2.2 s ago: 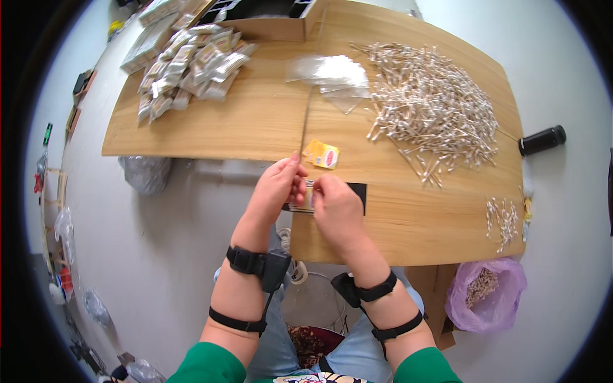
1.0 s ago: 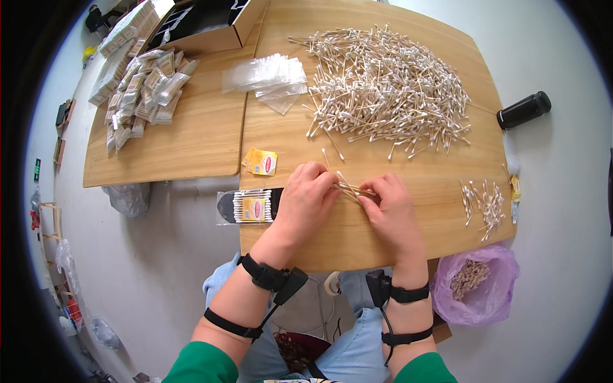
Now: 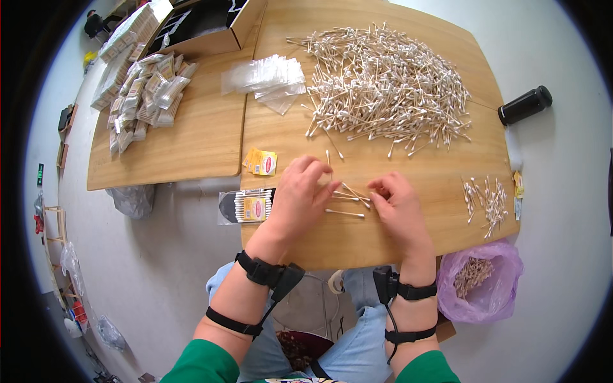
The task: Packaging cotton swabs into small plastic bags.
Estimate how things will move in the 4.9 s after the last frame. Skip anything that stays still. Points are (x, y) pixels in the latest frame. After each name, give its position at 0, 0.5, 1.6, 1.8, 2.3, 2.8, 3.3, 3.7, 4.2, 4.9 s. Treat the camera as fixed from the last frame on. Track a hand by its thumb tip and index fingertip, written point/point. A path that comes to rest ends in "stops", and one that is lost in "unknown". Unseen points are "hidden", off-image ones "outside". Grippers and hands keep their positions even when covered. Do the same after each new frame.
bunch of cotton swabs: (349, 199) (349, 199) (349, 199) (347, 204) (350, 212) stops
left hand: (337, 191)/(332, 183) (334, 171)/(343, 155) (323, 174)/(324, 166) (325, 178)/(319, 172) (330, 201)/(330, 196) (331, 173)/(340, 155) (332, 174)/(340, 167) (329, 169)/(326, 166) (319, 162)/(318, 160) (330, 175)/(331, 172)
right hand: (372, 198)/(371, 188) (374, 166)/(386, 138) (404, 173)/(403, 164) (370, 208)/(377, 203) (372, 196)/(377, 193) (377, 184)/(375, 165) (388, 184)/(376, 165) (377, 179)/(377, 168) (367, 190)/(371, 187) (374, 176)/(376, 169)

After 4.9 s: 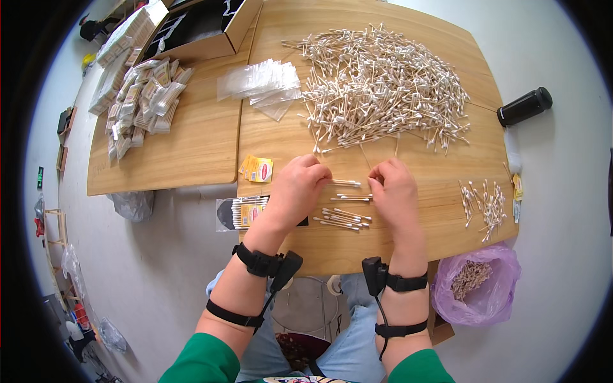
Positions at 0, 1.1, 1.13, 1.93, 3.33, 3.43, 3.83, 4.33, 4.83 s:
single cotton swab: hidden hidden hidden hidden (353, 166) (353, 177) (366, 177) (374, 180) (390, 166)
left hand: (326, 180)/(327, 177) (323, 178)/(323, 172) (324, 178)/(323, 172) (311, 162)/(306, 161) (332, 183)/(335, 180) (330, 178)/(334, 172) (351, 178)/(349, 166) (338, 164)/(342, 167) (325, 170)/(323, 162)
right hand: (370, 180)/(372, 173) (377, 187)/(379, 183) (377, 188)/(379, 183) (357, 196)/(359, 192) (364, 176)/(371, 173) (368, 183)/(374, 181) (382, 185)/(385, 184) (389, 189)/(388, 187) (400, 178)/(399, 177)

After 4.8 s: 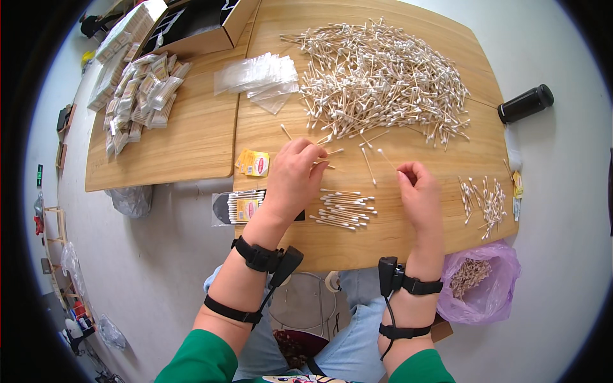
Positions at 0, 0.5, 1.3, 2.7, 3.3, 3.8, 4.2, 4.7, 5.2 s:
bunch of cotton swabs: (344, 209) (344, 209) (344, 209) (335, 206) (335, 205) stops
single cotton swab: (389, 161) (463, 172) stops
pair of cotton swabs: hidden hidden (335, 150) (321, 153) stops
left hand: (323, 164)/(321, 157) (319, 167)/(318, 159) (331, 165)/(325, 162) (305, 173)/(331, 159) (343, 222)/(337, 179) (343, 225)/(337, 181) (344, 222)/(338, 177) (348, 234)/(349, 190) unknown
right hand: (399, 174)/(398, 172) (434, 175)/(441, 173) (430, 173)/(428, 168) (376, 188)/(355, 167) (411, 182)/(388, 161) (413, 184)/(387, 171) (406, 184)/(374, 186) (404, 185)/(374, 190) (359, 213)/(355, 223)

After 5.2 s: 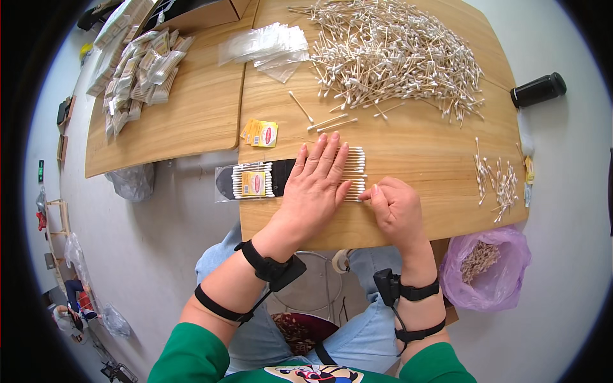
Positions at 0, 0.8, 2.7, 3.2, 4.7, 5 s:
small bunch of cotton swabs: hidden hidden hidden hidden (351, 146) (373, 130)
right hand: (373, 188)/(368, 198) (378, 182)/(370, 190) (374, 165)/(370, 170) (364, 178)/(367, 176) (374, 162)/(361, 153) (400, 158)/(390, 144)

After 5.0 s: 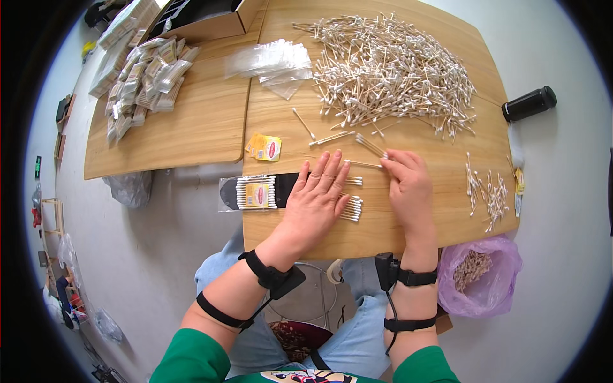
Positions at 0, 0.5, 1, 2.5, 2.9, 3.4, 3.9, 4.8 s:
clear plastic bag of swabs with yellow label: (253, 193) (253, 193) (253, 193) (253, 193) (253, 193) (253, 193) (253, 193) (234, 191)
bunch of cotton swabs: (348, 195) (348, 198) (330, 192) (286, 190) stops
right hand: (396, 173)/(387, 160) (350, 207)/(356, 179) (344, 208)/(353, 173) (306, 202)/(304, 167) stops

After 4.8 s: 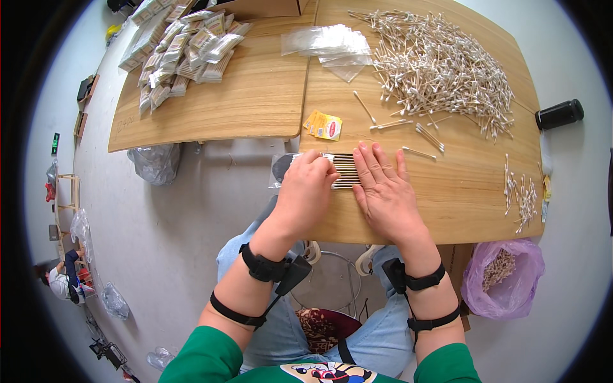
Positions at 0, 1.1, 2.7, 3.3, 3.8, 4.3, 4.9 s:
clear plastic bag of swabs with yellow label: (284, 169) (310, 173) (315, 173) (305, 171) stops
bunch of cotton swabs: (345, 170) (342, 171) (317, 171) (311, 171) stops
small bunch of cotton swabs: (429, 137) (429, 137) (429, 137) (422, 131) (406, 150) (402, 169) (416, 182)
pair of cotton swabs: (391, 124) (391, 124) (391, 124) (391, 124) (390, 124) (397, 145) hidden
left hand: (334, 177)/(329, 177) (276, 136)/(274, 151) (293, 138)/(295, 159) (274, 131)/(269, 136) (371, 132)/(369, 125) (378, 142)/(378, 139) (406, 205)/(414, 164)
right hand: (355, 187)/(358, 151) (357, 186)/(358, 151) (318, 201)/(345, 151) (410, 156)/(430, 130) (410, 165)/(415, 152) (413, 179)/(415, 170) (437, 157)/(438, 136)

